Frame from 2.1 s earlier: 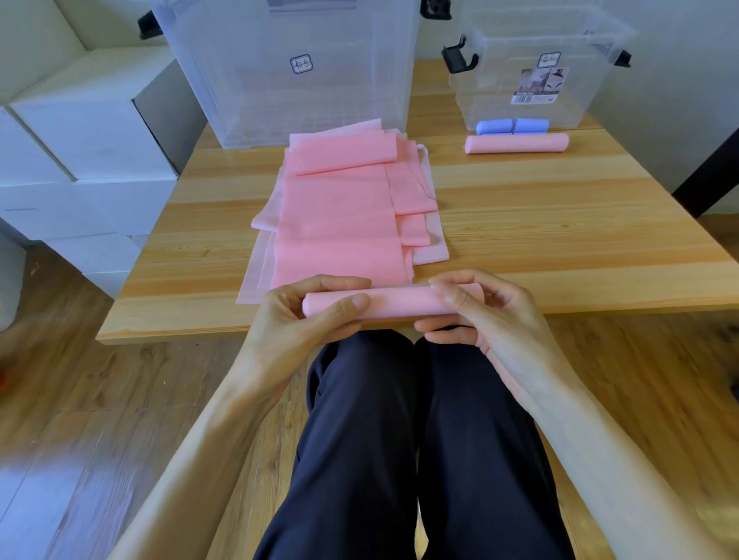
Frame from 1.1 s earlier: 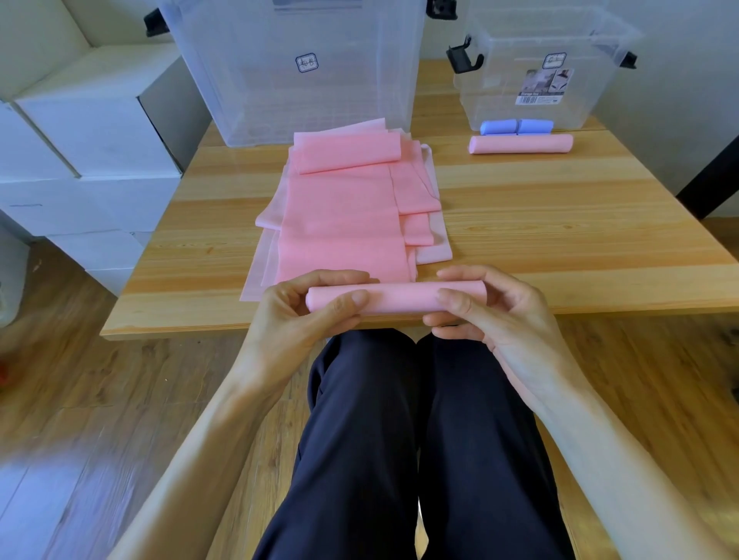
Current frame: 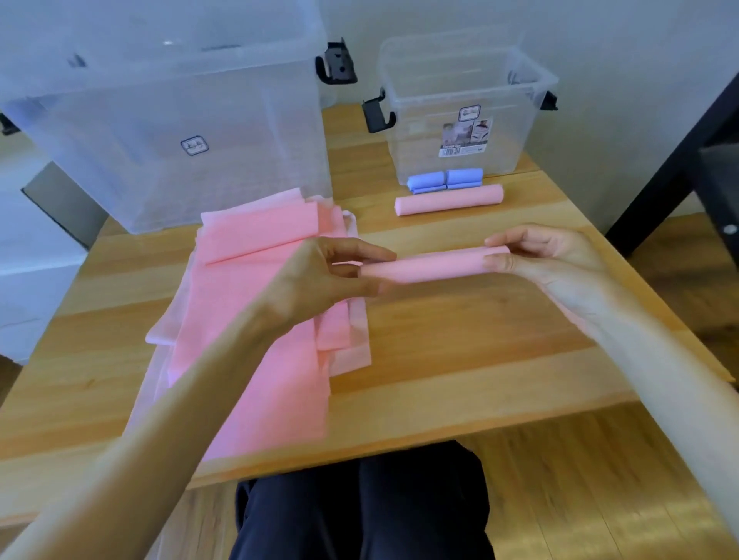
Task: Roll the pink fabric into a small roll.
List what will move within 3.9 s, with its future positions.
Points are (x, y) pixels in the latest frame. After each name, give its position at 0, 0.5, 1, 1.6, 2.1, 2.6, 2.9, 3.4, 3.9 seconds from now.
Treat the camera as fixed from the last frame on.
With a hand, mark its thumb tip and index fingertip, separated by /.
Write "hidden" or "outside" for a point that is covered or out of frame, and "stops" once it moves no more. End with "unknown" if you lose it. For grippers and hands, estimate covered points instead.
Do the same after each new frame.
rolled pink fabric: (434, 267) (456, 215) (453, 214) (453, 213) (457, 227) (456, 220) (451, 220) stops
left hand: (383, 288)/(392, 257) (421, 229)/(422, 208) (408, 226)/(410, 207) (400, 222)/(401, 207) (385, 243)/(389, 229) (401, 231)/(400, 218) (409, 228)/(400, 220) (404, 209)/(397, 226) (414, 222)/(392, 212)
right hand: (485, 261)/(484, 244) (493, 213)/(500, 200) (493, 208)/(498, 196) (494, 208)/(501, 188) (490, 226)/(491, 208) (489, 221)/(505, 201) (486, 209)/(501, 202) (489, 201)/(500, 197) (487, 200)/(500, 198)

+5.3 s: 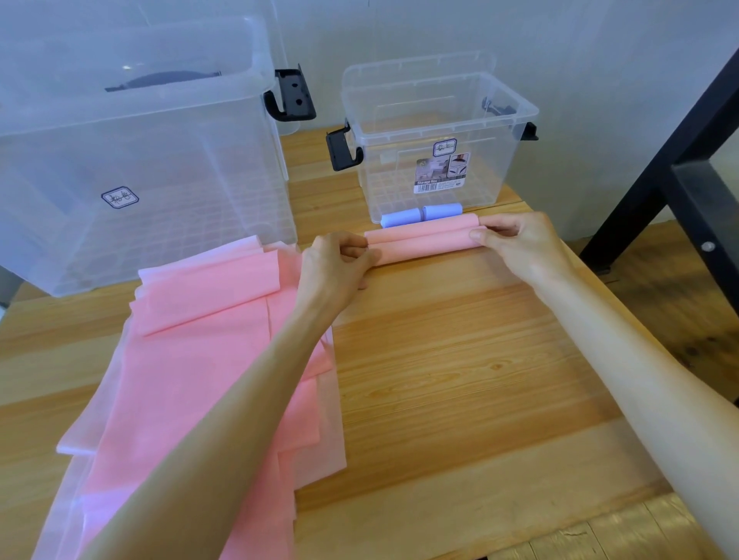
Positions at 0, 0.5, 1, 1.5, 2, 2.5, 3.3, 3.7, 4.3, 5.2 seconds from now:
long pink fabric strip: (192, 376) (192, 376) (192, 376) (192, 376) (192, 376) (238, 392) (176, 394) (54, 400) (260, 385) (241, 406)
left hand: (376, 250)/(367, 240) (381, 254)/(354, 225) (344, 279)/(341, 262) (221, 354)/(226, 339) (93, 414)/(104, 374) (116, 346)/(127, 313) (76, 233)/(69, 245) outside (193, 260)/(177, 255) (148, 333)/(154, 308)
right hand: (471, 232)/(473, 218) (468, 241)/(482, 218) (474, 251)/(473, 240) (370, 335)/(366, 331) (274, 350)/(264, 348) (249, 298)/(264, 279) (254, 193)/(257, 186) (214, 20)/outside (324, 229)/(299, 234) (308, 303)/(304, 290)

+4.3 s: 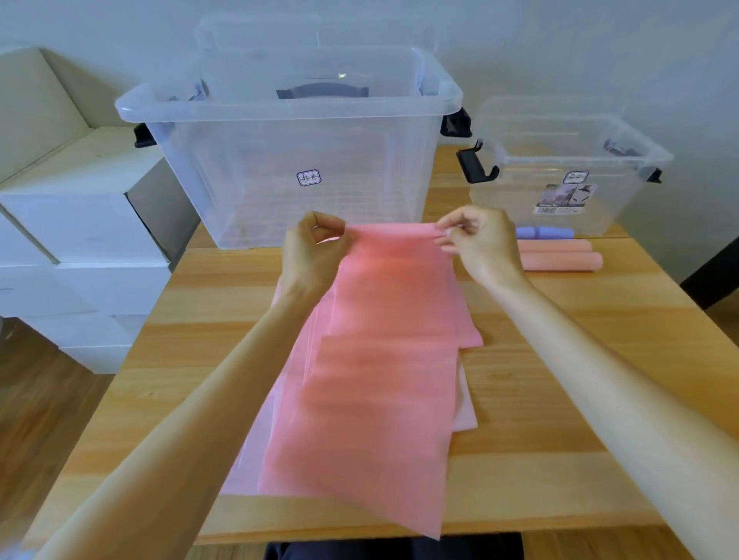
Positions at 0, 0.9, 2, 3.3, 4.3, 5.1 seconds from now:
long pink fabric strip: (385, 352) (376, 364) (393, 374) (398, 382) stops
left hand: (351, 237)/(343, 231) (316, 288)/(324, 269) (394, 531)/(382, 469) (357, 515)/(331, 534) (343, 508)/(381, 506) (375, 525)/(380, 517)
right hand: (459, 231)/(440, 231) (446, 289)/(443, 278) (476, 488)/(463, 484) (486, 529)/(500, 537) (489, 516)/(472, 523) (471, 536)/(467, 510)

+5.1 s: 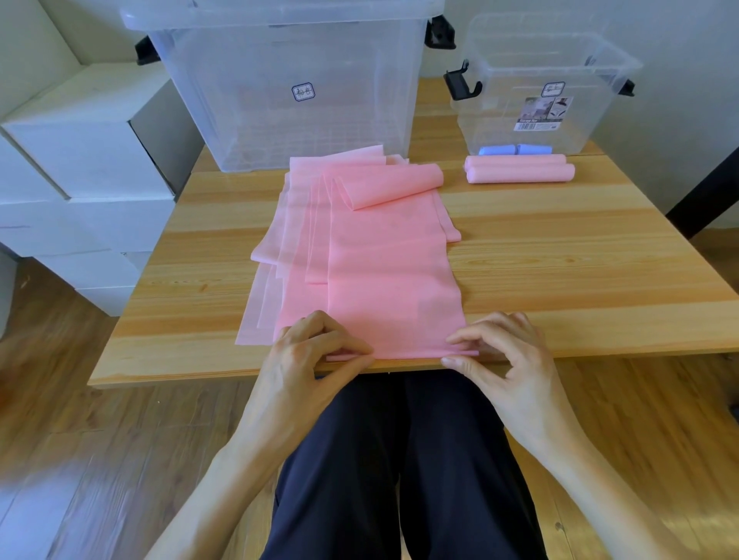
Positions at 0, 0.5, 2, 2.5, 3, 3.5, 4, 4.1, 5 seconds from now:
left hand: (369, 357)/(373, 352) (366, 357)/(362, 360) (344, 348)/(350, 351) (353, 351)/(354, 349) (358, 348)/(348, 361) (348, 349)/(350, 354) (352, 359)/(351, 360) (345, 358)/(351, 362) (352, 353)/(354, 355)
right hand: (443, 356)/(442, 347) (443, 353)/(447, 355) (447, 349)/(448, 351) (451, 348)/(451, 348) (448, 347)/(460, 357) (451, 348)/(453, 350) (456, 344)/(458, 350) (459, 344)/(459, 353) (457, 351)/(458, 353)

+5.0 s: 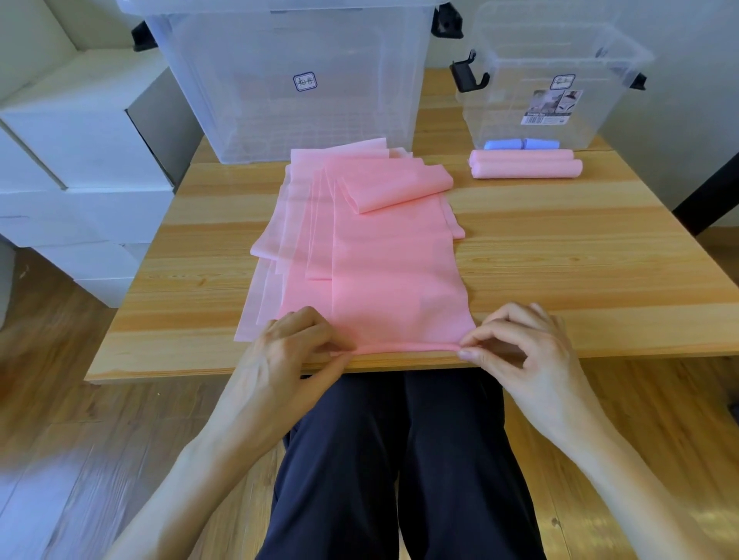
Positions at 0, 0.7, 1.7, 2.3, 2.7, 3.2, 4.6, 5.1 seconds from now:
left hand: (352, 352)/(355, 354) (350, 341)/(349, 348) (350, 348)/(354, 343) (346, 337)/(356, 332) (346, 322)/(351, 322) (354, 322)/(351, 321) (352, 330)/(352, 325) (357, 331)/(348, 329)
right hand: (459, 351)/(460, 352) (455, 344)/(460, 348) (464, 342)/(459, 341) (461, 343)/(456, 336) (458, 331)/(455, 334) (453, 323)/(454, 327) (461, 324)/(462, 328) (469, 321)/(462, 331)

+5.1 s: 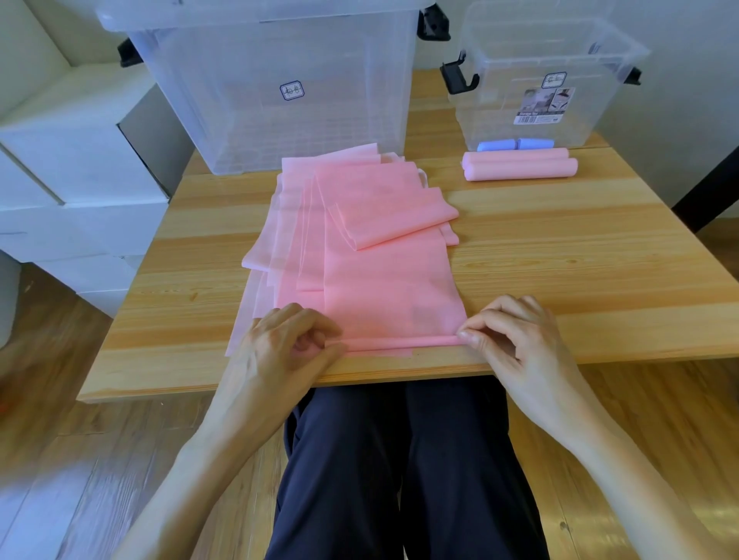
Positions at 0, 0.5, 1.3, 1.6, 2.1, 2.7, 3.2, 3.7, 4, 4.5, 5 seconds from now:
long pink fabric strip: (390, 275) (389, 278) (388, 275) (390, 279) (389, 276) (399, 292) (395, 297) (396, 299) (395, 299) stops
left hand: (349, 343)/(340, 341) (335, 345)/(337, 349) (345, 347)/(340, 348) (345, 344)/(337, 345) (336, 340)/(336, 344) (335, 336)/(343, 336) (358, 342)/(376, 339) (367, 344)/(390, 331) (363, 342)/(387, 329) (367, 338)/(389, 327) (374, 350)/(393, 336)
right hand: (462, 330)/(457, 339) (457, 340)/(463, 345) (455, 337)/(453, 343) (455, 341)/(458, 346) (464, 331)/(460, 345) (482, 332)/(469, 340) (476, 335)/(463, 340) (477, 340)/(465, 345) (453, 356)/(430, 311) (435, 357)/(419, 336) (437, 344)/(418, 345)

